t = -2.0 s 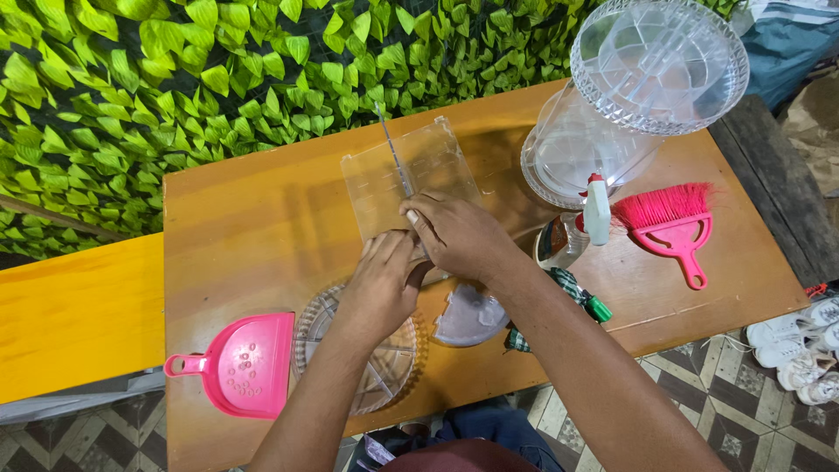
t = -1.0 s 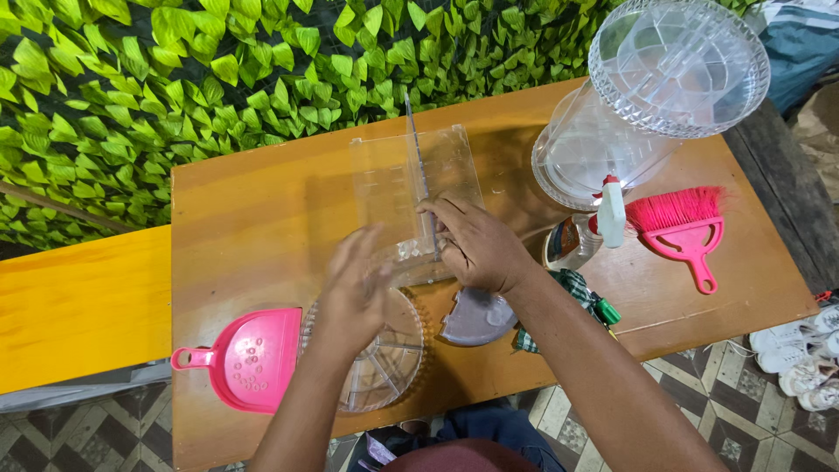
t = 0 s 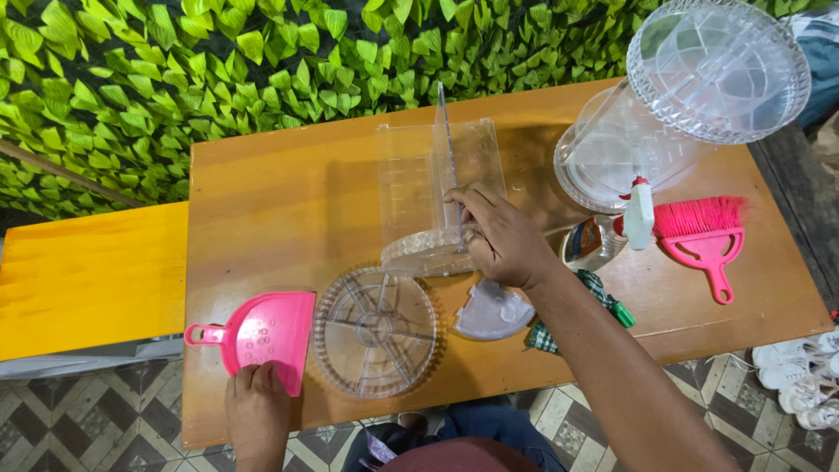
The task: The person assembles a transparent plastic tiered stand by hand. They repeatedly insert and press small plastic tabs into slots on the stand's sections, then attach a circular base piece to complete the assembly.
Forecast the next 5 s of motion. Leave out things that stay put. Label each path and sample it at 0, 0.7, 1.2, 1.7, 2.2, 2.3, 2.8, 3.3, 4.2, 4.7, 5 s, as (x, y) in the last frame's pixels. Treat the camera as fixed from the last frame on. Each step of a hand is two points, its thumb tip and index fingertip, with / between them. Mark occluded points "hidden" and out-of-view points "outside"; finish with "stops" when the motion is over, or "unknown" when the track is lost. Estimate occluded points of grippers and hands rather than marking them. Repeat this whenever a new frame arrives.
tiny clear ring: (260, 368) (437, 271) (453, 252) (452, 254) (452, 252) (453, 252) (451, 251) (449, 255) (448, 256) (445, 256) hidden
left hand: (273, 370)/(270, 366) (434, 279)/(436, 274) (454, 259)/(457, 254) (450, 258)/(459, 253) (452, 254)/(455, 254) (453, 253)/(453, 257) (451, 251)/(450, 256) (452, 259)/(446, 255) (448, 256)/(456, 262) (445, 261)/(454, 269) (404, 267)/(402, 269)
right hand: (478, 239)/(452, 199) (476, 241)/(452, 199) (475, 241)/(453, 197) (476, 243)/(454, 194) (476, 240)/(453, 194) (476, 241)/(453, 194) (460, 256)/(447, 195) (463, 260)/(443, 194) (460, 262)/(444, 198) (459, 261)/(445, 198) (465, 254)/(448, 194)

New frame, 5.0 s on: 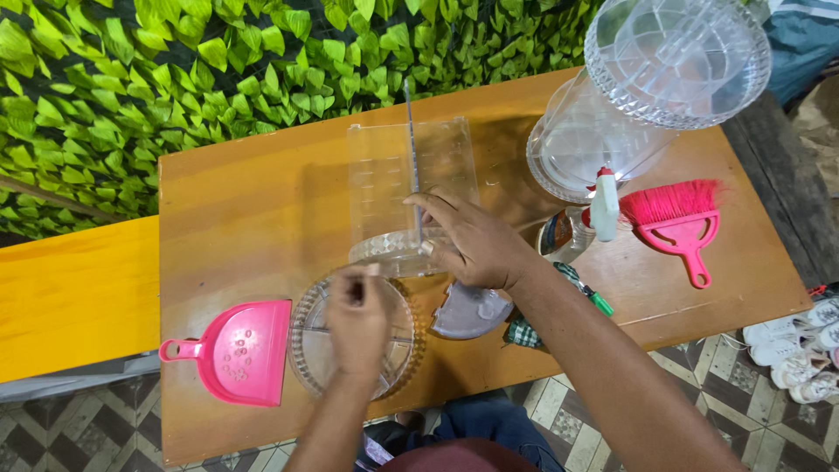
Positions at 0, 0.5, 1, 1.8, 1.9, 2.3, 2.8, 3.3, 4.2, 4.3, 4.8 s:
tiny clear ring: hidden hidden hidden hidden hidden hidden hidden hidden hidden (239, 356) (427, 273)
left hand: (375, 272)/(375, 274) (375, 275)/(362, 256) (385, 262)/(368, 236) (426, 263)/(424, 226) (429, 262)/(426, 226) (437, 260)/(434, 232) (425, 262)/(431, 240) (323, 332)/(317, 311) (245, 363)/(241, 360) (240, 360)/(236, 356) (429, 280)/(425, 277)
right hand: (432, 257)/(411, 196) (442, 235)/(430, 196) (486, 217)/(466, 199) (505, 212)/(487, 203) (509, 208)/(499, 198) (428, 191)/(442, 197) (426, 200)/(438, 204) (431, 200)/(442, 205) (426, 201)/(435, 208) (430, 204)/(438, 220) (429, 200)/(444, 218)

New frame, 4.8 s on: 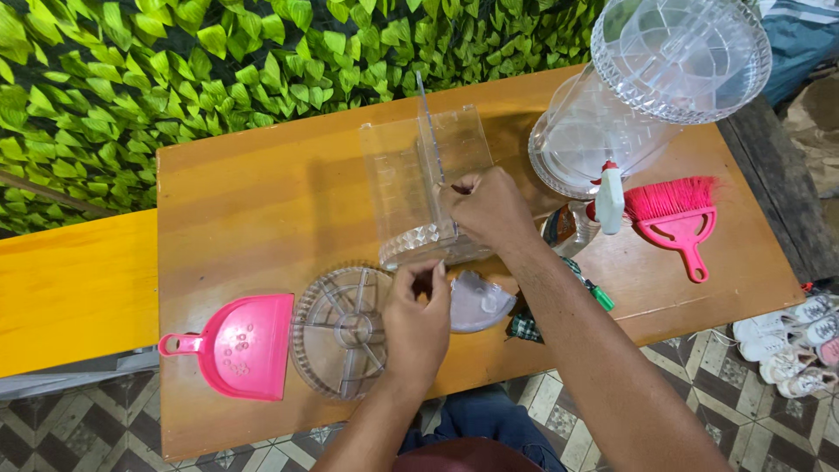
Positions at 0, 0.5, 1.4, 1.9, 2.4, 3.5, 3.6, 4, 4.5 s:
clear plastic stand with crossed panels and round base: (431, 187) (436, 183) (432, 179) (433, 180) (436, 178) (442, 179) (442, 180) (448, 182) (439, 184)
tiny clear ring: (439, 262) (441, 242) (444, 242) (442, 242) (446, 241) (440, 241) (440, 242) hidden hidden
left hand: (442, 269)/(437, 266) (449, 248)/(440, 247) (447, 244)/(451, 247) (445, 246)/(446, 244) (453, 245)/(446, 247) (438, 245)/(444, 250) (439, 247)/(442, 252) (422, 252)/(424, 252) (383, 223)/(406, 235)
right hand: (443, 190)/(456, 208) (444, 191)/(453, 195) (437, 199)/(450, 211) (454, 246)/(441, 195) (458, 247)/(444, 195) (462, 242)/(445, 195) (459, 243)/(446, 195) (455, 236)/(454, 195) (500, 210)/(492, 222)

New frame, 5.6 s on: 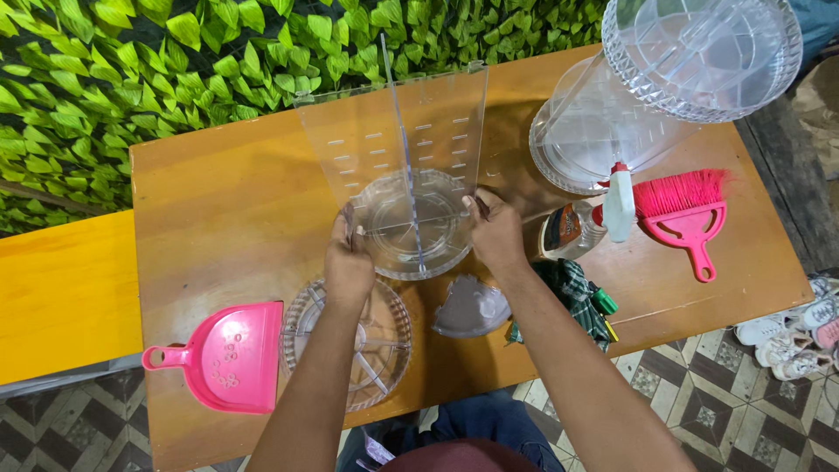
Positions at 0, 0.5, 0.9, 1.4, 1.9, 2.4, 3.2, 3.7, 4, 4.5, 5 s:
clear plastic stand with crossed panels and round base: (408, 181) (414, 192) (420, 197) (421, 208) (430, 208) stops
clear quarter-circle plastic shelf: (471, 308) (471, 308) (471, 308) (471, 308) (472, 307) (478, 307) (480, 267) (471, 253) (460, 247) stops
left hand: (361, 236)/(349, 203) (377, 259)/(364, 208) (384, 262)/(349, 230) (378, 261)/(347, 228) (395, 303)/(385, 267) (399, 310)/(388, 267) (434, 305)/(419, 262) (445, 288)/(432, 263) (440, 284)/(434, 292) stops
right hand: (464, 201)/(465, 203) (470, 199)/(472, 195) (471, 222)/(475, 201) (469, 283)/(497, 259) (468, 329)/(495, 279) (471, 331)/(494, 283) (510, 267)/(505, 245) (496, 239)/(490, 235) (480, 229)/(476, 228) (478, 222)/(472, 223) (474, 225)/(468, 226)

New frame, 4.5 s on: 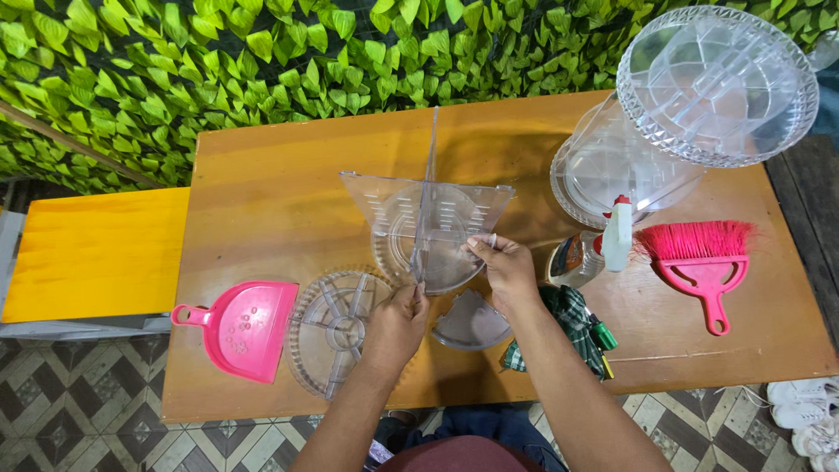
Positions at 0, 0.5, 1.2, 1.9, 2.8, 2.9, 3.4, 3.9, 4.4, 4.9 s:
left hand: (423, 291)/(416, 296) (422, 291)/(416, 299) (423, 289)/(417, 294) (419, 293)/(419, 284) (403, 310)/(405, 276) (398, 313)/(399, 283) (243, 332)/(241, 317) (232, 342)/(233, 334) (234, 340)/(235, 333) (310, 304)/(316, 297)
right hand: (473, 240)/(468, 240) (469, 243)/(464, 243) (470, 241)/(465, 241) (456, 243)/(455, 244) (426, 284)/(417, 290) (432, 295)/(420, 300) (264, 315)/(262, 307) (253, 323)/(250, 315) (260, 327)/(256, 312) (322, 298)/(322, 298)

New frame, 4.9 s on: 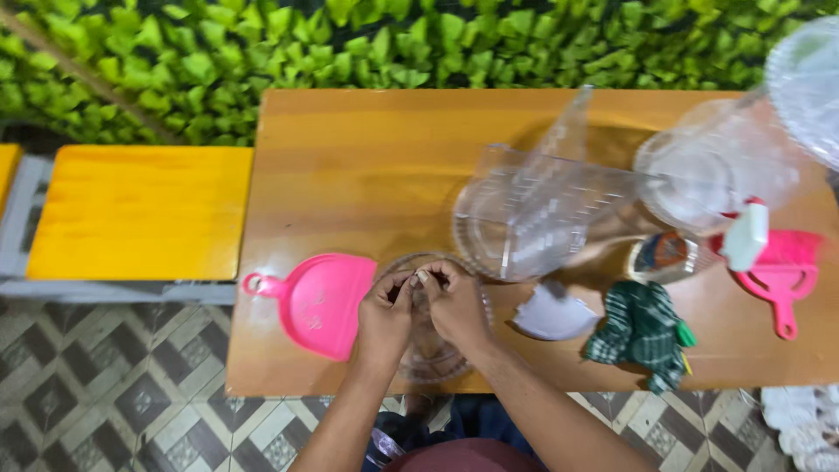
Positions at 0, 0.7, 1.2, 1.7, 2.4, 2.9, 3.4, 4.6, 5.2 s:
tiny clear ring: (416, 275) (503, 228) (515, 220) (516, 225) (510, 231) (504, 229) hidden hidden hidden
left hand: (411, 278)/(415, 272) (505, 230)/(499, 229) (513, 219)/(512, 215) (511, 225)/(509, 221) (509, 232)/(508, 236) (506, 230)/(504, 229) (485, 243)/(488, 241) (306, 312)/(310, 308) (407, 287)/(412, 283)
right hand: (422, 273)/(418, 273) (561, 262)/(555, 270) (549, 248)/(542, 259) (549, 248)/(541, 259) (547, 248)/(539, 261) (545, 250)/(539, 266) (556, 271)/(537, 285) (328, 306)/(323, 300) (417, 285)/(416, 281)

